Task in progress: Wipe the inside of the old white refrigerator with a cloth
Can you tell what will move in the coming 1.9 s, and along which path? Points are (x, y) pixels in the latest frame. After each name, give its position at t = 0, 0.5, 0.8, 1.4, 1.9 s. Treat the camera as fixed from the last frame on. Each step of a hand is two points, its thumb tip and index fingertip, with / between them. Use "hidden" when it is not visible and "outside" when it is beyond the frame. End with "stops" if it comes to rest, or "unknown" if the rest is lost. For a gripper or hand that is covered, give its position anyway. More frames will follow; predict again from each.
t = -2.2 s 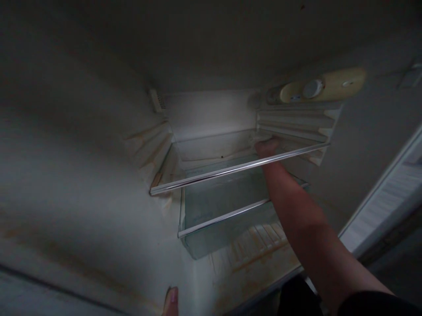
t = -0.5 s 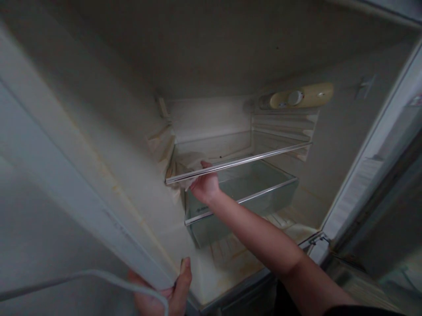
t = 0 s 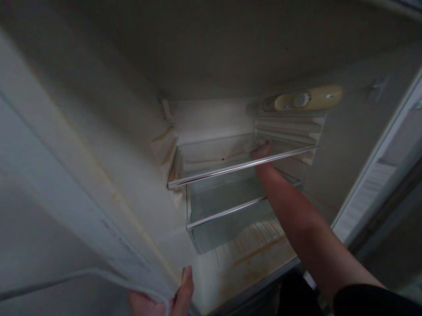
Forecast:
white cloth: (256, 148) (192, 167) (228, 229) outside outside
left hand: (186, 269)/(168, 259) (189, 267)/(161, 263) (191, 266)/(161, 256) outside/(224, 285) outside/(260, 313)
right hand: (262, 135)/(254, 130) (199, 157)/(195, 157) (239, 237)/(241, 216) outside outside/(284, 312)

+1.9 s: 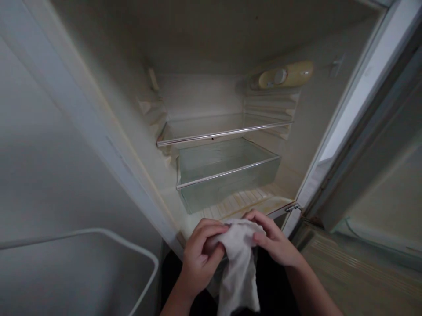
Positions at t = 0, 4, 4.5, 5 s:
white cloth: (238, 262) (191, 176) (242, 154) (221, 169)
left hand: (221, 240)/(227, 231) (186, 226)/(171, 222) (187, 228)/(168, 226) (185, 227)/(170, 228)
right hand: (252, 238)/(245, 233) (181, 168)/(183, 167) (239, 150)/(235, 148) (209, 163)/(210, 160)

